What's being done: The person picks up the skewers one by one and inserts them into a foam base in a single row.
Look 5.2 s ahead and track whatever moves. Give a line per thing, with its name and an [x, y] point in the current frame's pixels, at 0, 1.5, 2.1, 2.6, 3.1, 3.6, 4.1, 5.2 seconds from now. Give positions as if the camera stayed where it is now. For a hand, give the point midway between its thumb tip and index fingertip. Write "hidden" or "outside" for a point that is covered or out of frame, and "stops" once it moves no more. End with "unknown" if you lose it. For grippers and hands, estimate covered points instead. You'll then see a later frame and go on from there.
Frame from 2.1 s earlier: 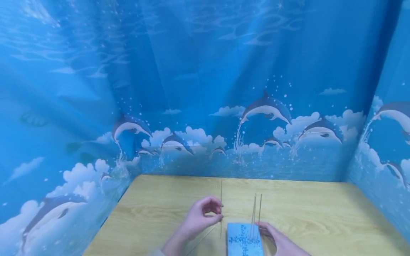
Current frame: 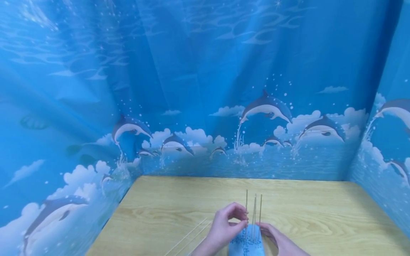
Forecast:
thin wooden skewer: [186, 237] [186, 237] [186, 237] [186, 237] [186, 237] [185, 237] [185, 237] [196, 217]
left hand: [247, 219] [248, 222] [205, 212] [189, 224] [186, 234] [184, 238] [185, 238] [196, 220]

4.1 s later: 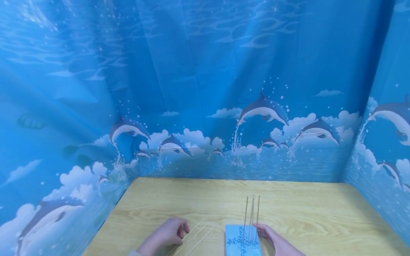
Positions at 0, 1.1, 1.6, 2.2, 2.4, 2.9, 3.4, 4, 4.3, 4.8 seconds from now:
thin wooden skewer: [183, 238] [194, 218] [211, 205] [232, 211] [234, 212] [234, 214] [235, 215] [239, 216] stops
left hand: [182, 240] [194, 221] [212, 209] [233, 214] [236, 216] [236, 218] [237, 219] [240, 220] stops

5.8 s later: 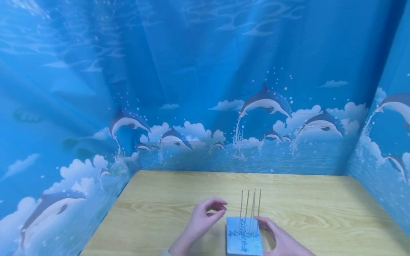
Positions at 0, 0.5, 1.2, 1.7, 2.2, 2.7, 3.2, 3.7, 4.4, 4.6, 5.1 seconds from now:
thin wooden skewer: [188, 236] [188, 236] [188, 236] [188, 236] [188, 235] [188, 234] [191, 225] [204, 208] [224, 205] [229, 207] [234, 209]
left hand: [225, 208] [198, 210] [187, 226] [190, 233] [190, 234] [189, 232] [193, 224] [205, 209] [225, 206] [229, 207] [235, 209]

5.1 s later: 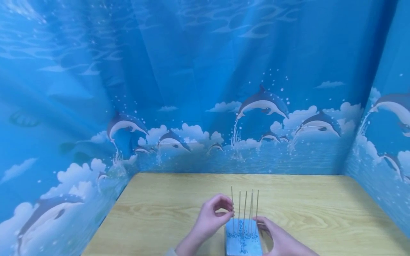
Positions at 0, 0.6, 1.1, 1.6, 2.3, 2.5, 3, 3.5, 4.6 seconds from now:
thin wooden skewer: [196, 240] [196, 240] [196, 240] [196, 240] [196, 240] [196, 240] [196, 240] [195, 239] [189, 233]
left hand: [233, 210] [234, 213] [234, 213] [233, 215] [210, 209] [202, 214] [190, 236] [192, 240] [190, 231]

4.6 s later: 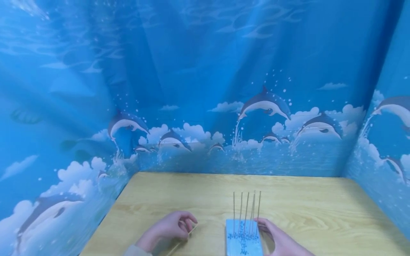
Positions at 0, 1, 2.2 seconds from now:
thin wooden skewer: [189, 233] [219, 206] [228, 212]
left hand: [191, 231] [220, 206] [229, 214]

